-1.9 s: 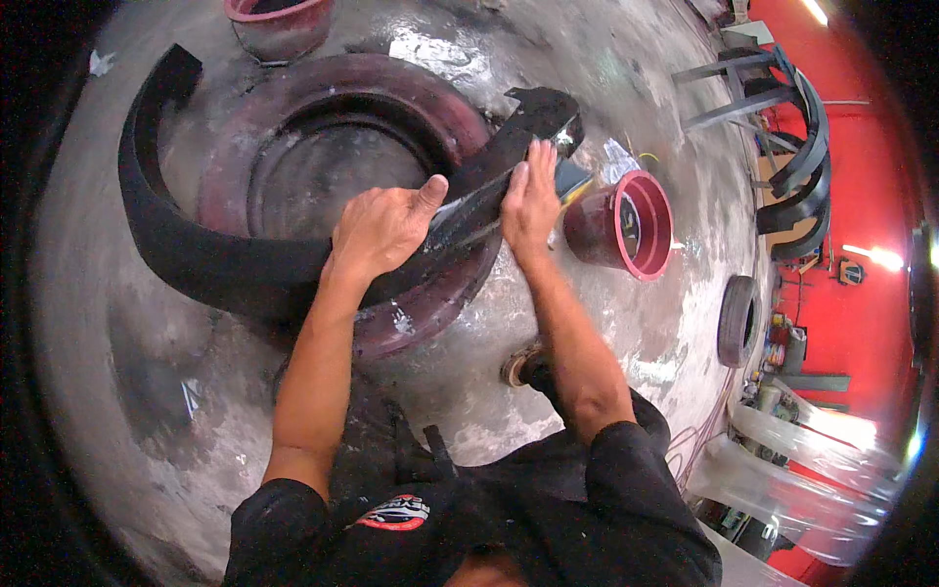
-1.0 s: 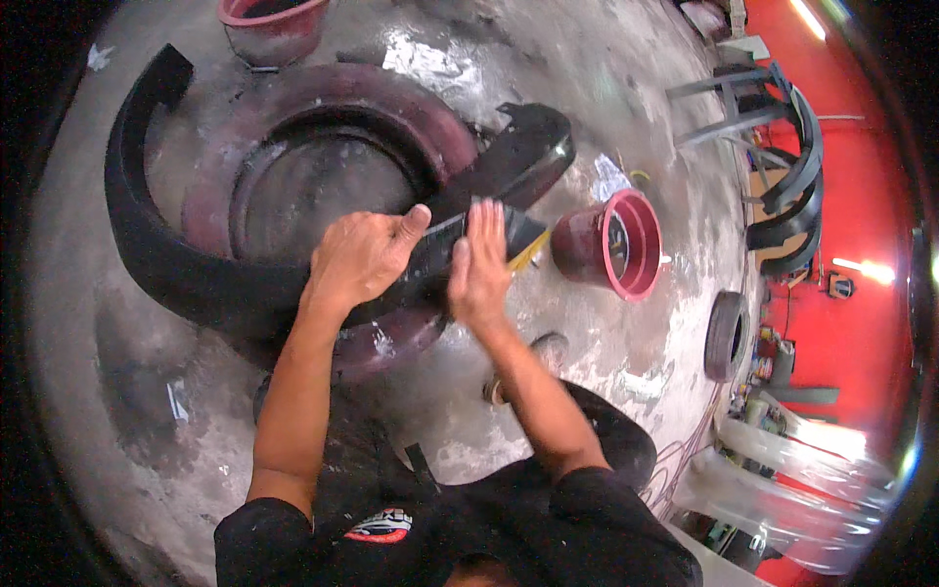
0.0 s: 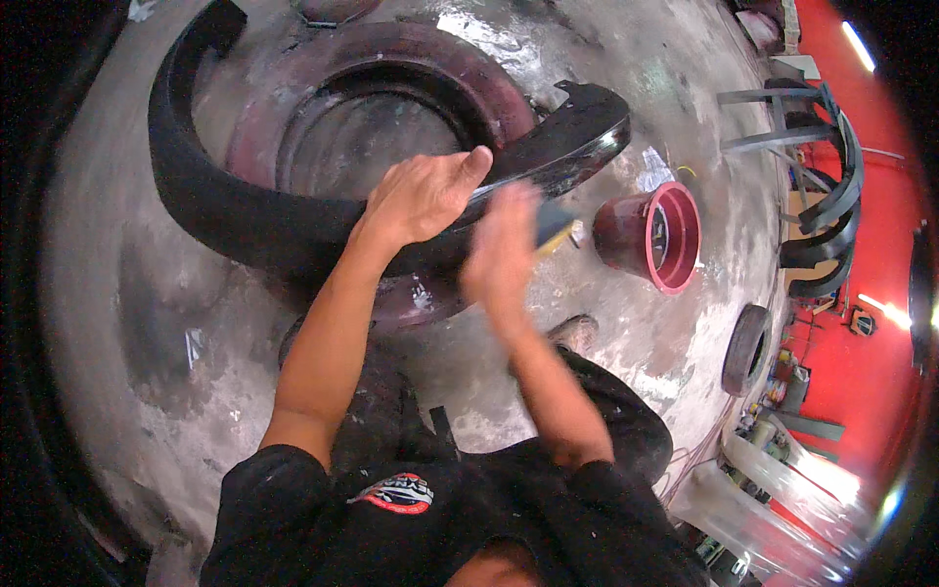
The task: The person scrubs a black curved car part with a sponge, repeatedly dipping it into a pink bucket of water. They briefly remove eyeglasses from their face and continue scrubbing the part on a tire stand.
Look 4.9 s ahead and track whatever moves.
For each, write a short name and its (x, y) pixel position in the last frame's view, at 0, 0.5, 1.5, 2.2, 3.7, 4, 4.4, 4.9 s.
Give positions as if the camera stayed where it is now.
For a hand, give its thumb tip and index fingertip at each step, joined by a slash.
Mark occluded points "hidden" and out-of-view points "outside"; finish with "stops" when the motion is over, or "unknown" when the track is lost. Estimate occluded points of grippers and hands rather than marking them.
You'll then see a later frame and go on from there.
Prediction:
black curved fender flare: (312, 236) (316, 235) (328, 233) (324, 239) (310, 229) (395, 219) stops
yellow and gray sanding sponge: (552, 226) (588, 217) (643, 200) (655, 155) (708, 214) (660, 235) hidden hidden
left hand: (487, 151)/(465, 180) (501, 168)/(478, 169) (503, 219)/(479, 183) (495, 191)/(485, 186) (471, 128)/(457, 112) (582, 243)/(578, 242) (631, 254)/(628, 244) (659, 233)/(654, 235)
right hand: (483, 224)/(505, 189) (535, 207)/(553, 179) (603, 170)/(622, 155) (624, 131)/(638, 121) (689, 210)/(684, 200) (670, 229)/(668, 233) (632, 209)/(635, 202) (634, 198)/(635, 194)

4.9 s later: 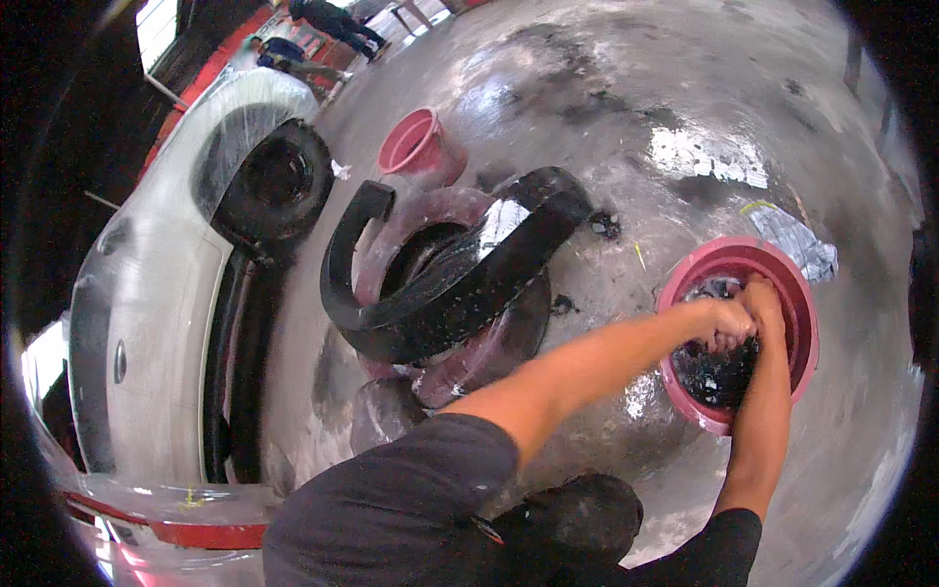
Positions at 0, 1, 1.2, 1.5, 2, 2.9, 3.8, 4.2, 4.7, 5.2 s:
left hand: (751, 336)/(738, 339) (376, 306)/(369, 288) (409, 298)/(405, 271) (520, 239)/(504, 201) (577, 228)/(578, 200) (608, 353)/(612, 336) (357, 256)/(358, 217) (535, 297)/(559, 260) (535, 290)/(546, 246) (743, 98)/(694, 97)
right hand: (739, 293)/(748, 288) (755, 291)/(773, 291) (746, 291)/(765, 290) (747, 292)/(767, 291) (738, 292)/(757, 294) (741, 313)/(742, 297) (745, 314)/(744, 296) (742, 309)/(741, 296) (750, 306)/(752, 287) (743, 309)/(744, 292)

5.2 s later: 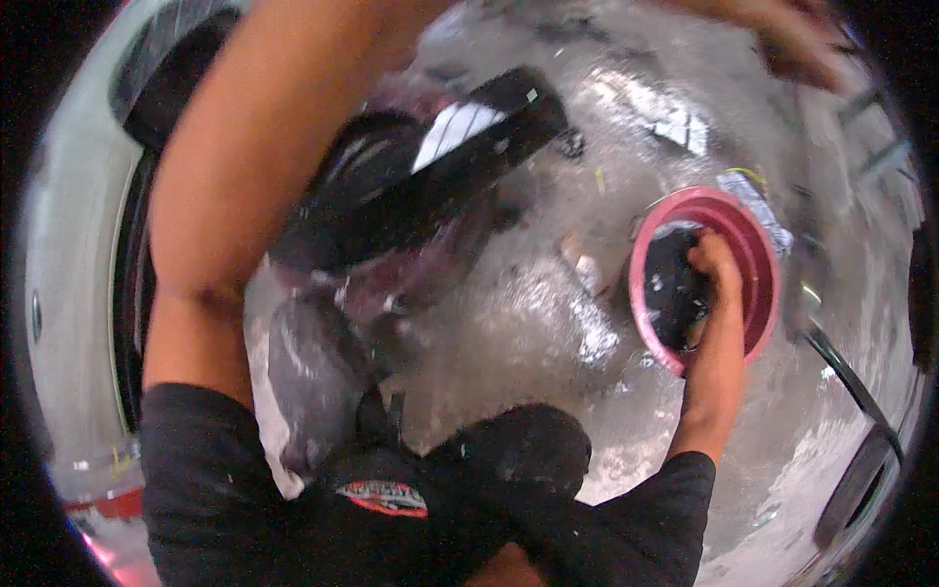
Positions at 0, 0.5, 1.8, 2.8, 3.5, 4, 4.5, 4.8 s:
black-framed eyeglasses: (807, 279) (622, 270) (485, 209) (469, 262) (445, 255) (425, 249) (254, 319) (178, 402)
left hand: (857, 96)/(783, 54) (548, 212)/(563, 196) (394, 172)/(407, 151) (118, 374)/(66, 314) (98, 362)/(81, 347) (102, 361)/(90, 342) (87, 388)/(72, 350) (166, 400)/(151, 370)
right hand: (693, 254)/(694, 238) (694, 251)/(701, 240) (636, 307)/(679, 259) (510, 291)/(502, 265) (566, 263)/(570, 242) (489, 295)/(489, 279) (284, 383)/(271, 358) (229, 467)/(222, 467)

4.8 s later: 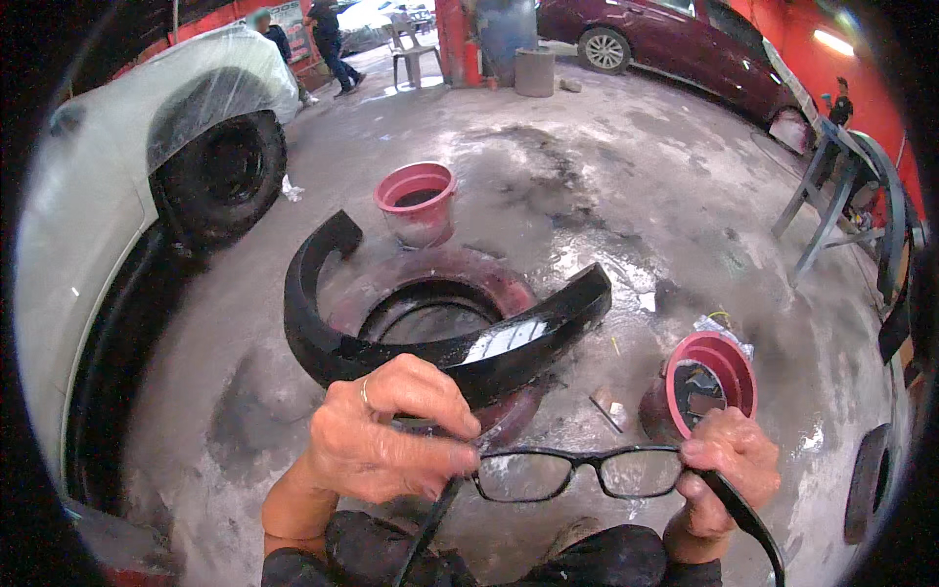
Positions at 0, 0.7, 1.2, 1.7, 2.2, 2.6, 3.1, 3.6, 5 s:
black curved fender flare: (403, 360) (403, 360) (403, 360) (440, 379) (439, 375) (434, 378) (434, 375) (431, 377) (418, 369)
yellow and gray sanding sponge: hidden hidden hidden (703, 388) (709, 379) (715, 369) (615, 413) (634, 413) (578, 344)
left hand: (459, 502)/(467, 461) outside (418, 370)/(420, 322) (463, 387)/(444, 340) (440, 347)/(435, 346) (435, 348)/(433, 345) (434, 347)/(433, 344) (437, 347)/(433, 345) (469, 389)/(437, 356)
right hand: (651, 479)/(678, 455) (780, 554)/(757, 558) (758, 358)/(758, 340) (715, 395)/(718, 378) (680, 398)/(681, 398) (706, 377)/(716, 351) (617, 430)/(622, 406) (612, 426)/(615, 406) (535, 373)/(531, 342)

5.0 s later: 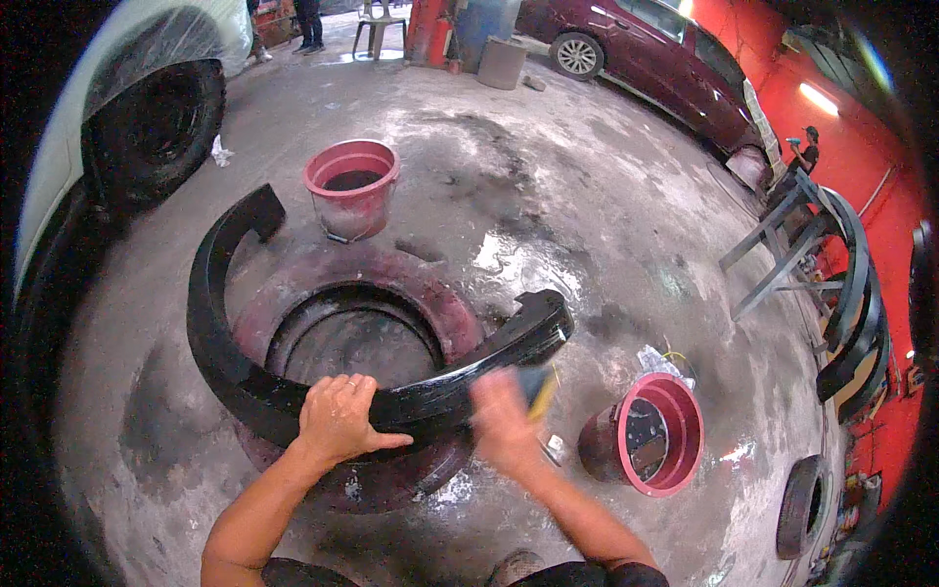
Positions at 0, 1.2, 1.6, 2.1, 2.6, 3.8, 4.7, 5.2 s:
black curved fender flare: (345, 411) (343, 412) (338, 412) (342, 412) (346, 411) (349, 413) (326, 413) (331, 422)
yellow and gray sanding sponge: (536, 390) (589, 353) (550, 381) (575, 379) (602, 355) (583, 346) (547, 376) (507, 389)
left hand: (408, 440)/(368, 397) (411, 442)/(372, 397) (411, 438)/(373, 396) (406, 439)/(370, 392) (409, 438)/(373, 388) (411, 435)/(375, 388) (412, 435)/(381, 391) (310, 380)/(297, 376)
right hand: (482, 417)/(482, 383) (540, 352)/(551, 323) (501, 406)/(507, 372) (525, 383)/(539, 352) (551, 352)/(570, 329) (535, 353)/(548, 324) (480, 406)/(487, 367) (484, 428)/(451, 399)

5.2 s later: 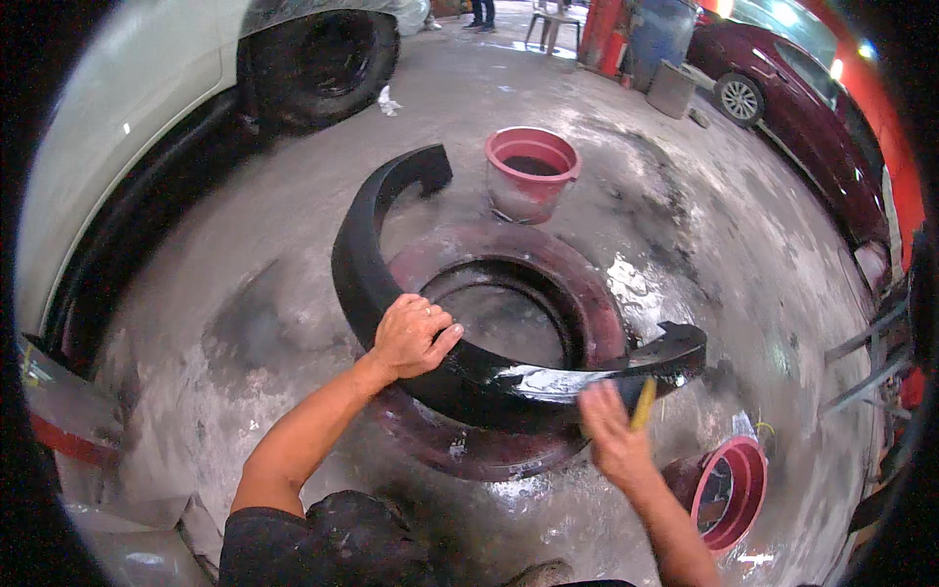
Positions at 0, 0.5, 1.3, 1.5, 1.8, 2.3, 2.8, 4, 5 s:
black curved fender flare: (462, 382) (446, 375) (436, 373) (434, 371) (426, 369) (433, 371) stops
yellow and gray sanding sponge: (635, 401) (568, 378) (531, 367) (541, 367) (499, 352) (556, 369) (510, 351) (512, 368) (533, 368)
left hand: (459, 336)/(444, 329) (444, 332)/(437, 332) (427, 317)/(417, 322) stops
right hand: (599, 430)/(586, 394) (516, 416)/(512, 379) (480, 407)/(471, 372) (489, 413)/(478, 385) (457, 402)/(448, 368) (489, 409)/(493, 374) (448, 383)/(454, 346) (477, 411)/(478, 371) (481, 406)/(472, 368)

